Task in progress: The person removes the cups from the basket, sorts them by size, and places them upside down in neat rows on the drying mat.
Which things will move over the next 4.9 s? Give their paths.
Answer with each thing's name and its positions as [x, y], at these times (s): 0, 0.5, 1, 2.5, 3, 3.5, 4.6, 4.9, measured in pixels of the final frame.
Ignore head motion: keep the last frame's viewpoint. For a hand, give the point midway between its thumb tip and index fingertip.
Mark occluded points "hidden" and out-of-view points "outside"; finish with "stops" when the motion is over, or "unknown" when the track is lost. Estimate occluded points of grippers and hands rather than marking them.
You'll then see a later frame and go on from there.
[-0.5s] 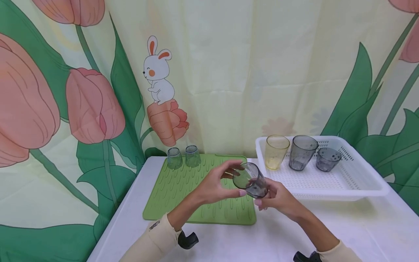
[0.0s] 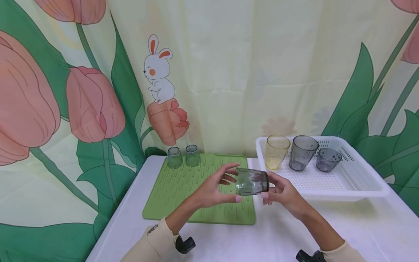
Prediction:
small dark gray cup: [252, 182] [245, 183] [239, 182] [209, 158] stops
left hand: [243, 181] [239, 186] [235, 187] [190, 208] stops
right hand: [263, 186] [257, 181] [249, 178] [213, 153] stops

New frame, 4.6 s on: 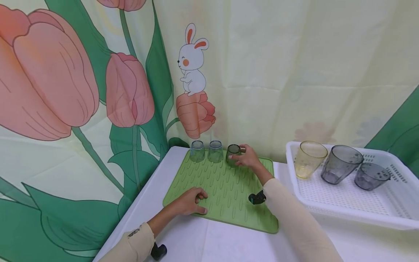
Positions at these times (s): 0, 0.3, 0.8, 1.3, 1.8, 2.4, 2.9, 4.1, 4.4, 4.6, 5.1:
small gray cup: [371, 176] [371, 176] [371, 176] [371, 176] [371, 176] [371, 176] hidden [365, 178] [363, 178] [363, 179] [365, 183]
left hand: [209, 206] [209, 206] [210, 207] [213, 204] [230, 192] [246, 188] [257, 189] [259, 192] [260, 193] stops
right hand: [237, 151] [239, 151] [242, 152] [242, 161] [256, 179] [303, 184] [348, 170] [382, 173] unknown

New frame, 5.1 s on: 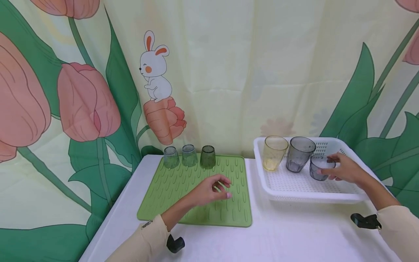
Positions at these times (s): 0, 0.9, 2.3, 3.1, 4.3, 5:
small gray cup: [321, 168] [293, 169] [248, 199] [248, 192] [242, 190] [230, 188]
left hand: [233, 191] [238, 183] [251, 195] [246, 189] [238, 193] [228, 193]
right hand: [326, 164] [301, 169] [255, 198] [250, 206] [253, 189] [238, 185]

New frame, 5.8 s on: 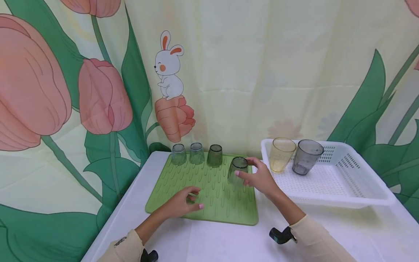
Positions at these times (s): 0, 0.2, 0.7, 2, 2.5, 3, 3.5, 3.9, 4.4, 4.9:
small gray cup: [238, 170] [237, 168] [232, 161] [234, 157] [234, 157] [234, 158] [234, 158] stops
left hand: [204, 198] [199, 199] [195, 201] [196, 204] [196, 204] [196, 204] [196, 204] [196, 204] [200, 201] [219, 195]
right hand: [242, 167] [242, 163] [236, 157] [238, 153] [239, 153] [238, 153] [238, 153] [239, 152] [244, 164] [270, 165]

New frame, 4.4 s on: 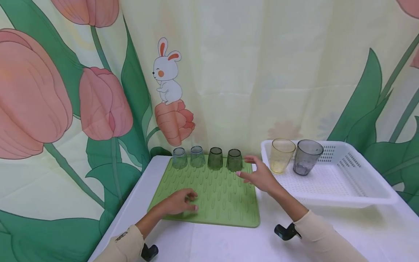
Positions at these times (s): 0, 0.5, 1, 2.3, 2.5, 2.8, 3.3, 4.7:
tall gray cup: [306, 157] [306, 157] [306, 157] [306, 158] [307, 160] [309, 164] [303, 162] [262, 197]
left hand: [201, 204] [219, 197] [233, 188] [249, 182] [250, 181] [252, 178] [255, 168] [264, 190]
right hand: [243, 165] [269, 166] [299, 153] [314, 153] [314, 155] [314, 157] [310, 155] [273, 193]

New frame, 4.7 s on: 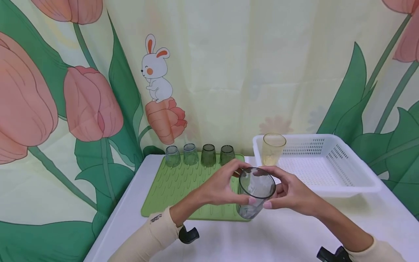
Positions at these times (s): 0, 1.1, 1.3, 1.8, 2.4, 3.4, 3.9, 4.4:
tall gray cup: [254, 192] [248, 186] [248, 187] [253, 187] [241, 183] [207, 181] [197, 167] [186, 164]
left hand: [255, 185] [241, 177] [237, 179] [233, 184] [227, 190] [202, 194] [181, 192] [165, 201]
right hand: [264, 187] [254, 207] [261, 203] [273, 191] [260, 177] [214, 166] [201, 155] [188, 152]

